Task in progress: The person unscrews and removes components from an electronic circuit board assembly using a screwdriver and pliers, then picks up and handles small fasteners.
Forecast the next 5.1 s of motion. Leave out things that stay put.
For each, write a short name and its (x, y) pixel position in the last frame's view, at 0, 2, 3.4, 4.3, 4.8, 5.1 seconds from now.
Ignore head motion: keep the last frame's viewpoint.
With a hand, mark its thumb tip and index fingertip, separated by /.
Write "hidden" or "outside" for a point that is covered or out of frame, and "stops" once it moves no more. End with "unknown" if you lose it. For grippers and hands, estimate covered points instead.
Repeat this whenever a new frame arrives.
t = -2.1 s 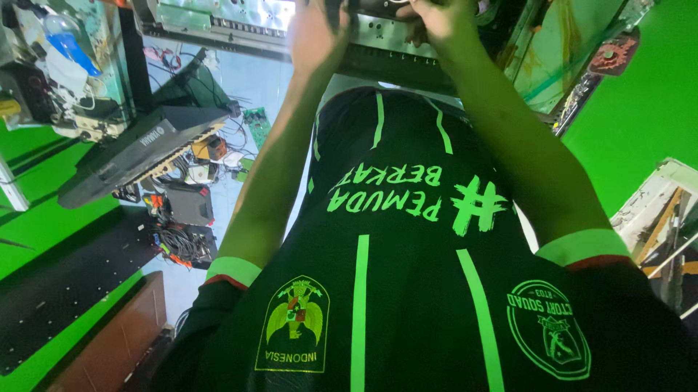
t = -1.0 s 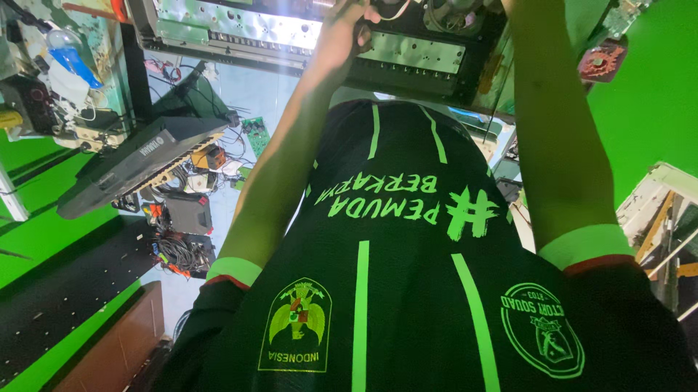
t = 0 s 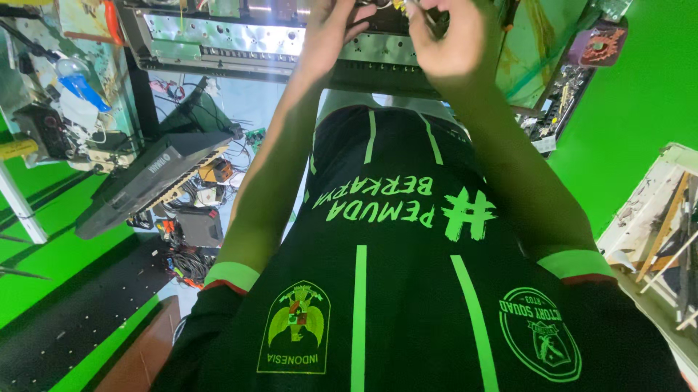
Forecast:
long screwdriver with orange and black handle: hidden hidden (498, 7) (389, 58) (294, 147) (279, 139)
small metal screw: hidden hidden hidden (282, 85) (207, 157) (192, 154)
left hand: outside outside (476, 57)/(483, 15) (274, 93)/(276, 77) (203, 166)/(202, 156) (196, 166)/(187, 150)
right hand: (410, 8)/(424, 2) outside (477, 33)/(486, 33) (317, 64)/(312, 67) (234, 153)/(227, 149) (218, 148)/(213, 143)

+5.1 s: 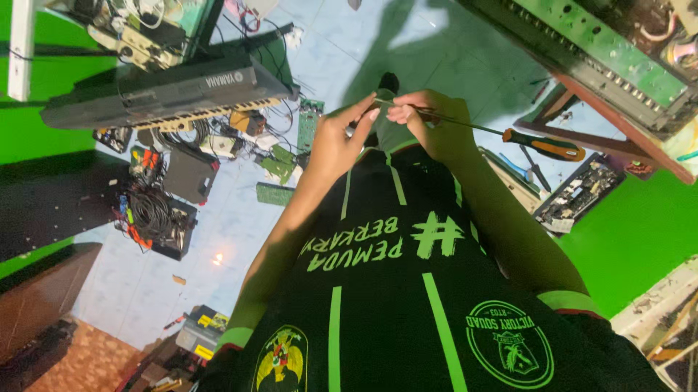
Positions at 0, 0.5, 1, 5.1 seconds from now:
long screwdriver with orange and black handle: (493, 131) (479, 47) outside hidden
small metal screw: (377, 100) (356, 20) outside hidden
left hand: (374, 114)/(372, 94) (350, 17)/(354, 20) outside unknown
right hand: (406, 109)/(398, 101) (386, 28)/(384, 20) outside unknown

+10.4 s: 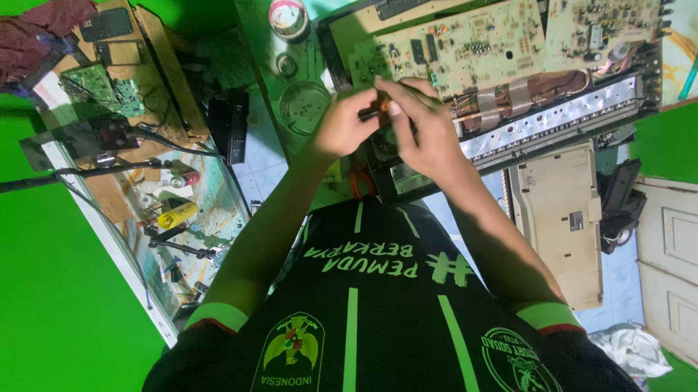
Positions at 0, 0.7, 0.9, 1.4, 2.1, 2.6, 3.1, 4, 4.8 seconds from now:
long screwdriver with orange and black handle: (385, 107) (393, 112) (398, 108) (398, 108) (397, 108) (393, 105) (390, 98) (377, 83) (373, 83)
left hand: (384, 116)/(389, 100) (386, 121)/(393, 105) (390, 120)/(394, 104) (386, 118)/(392, 102) (387, 127)/(390, 112) (385, 122)/(384, 110) (384, 116)/(386, 104) (379, 98)/(373, 81) (375, 95)/(375, 81)
right hand: (390, 109)/(383, 79) (393, 112)/(389, 94) (390, 109)/(388, 80) (393, 112)/(392, 92) (394, 117)/(396, 94) (391, 115)/(403, 91) (387, 105)/(391, 71) (390, 88)/(382, 58) (381, 93)/(373, 70)

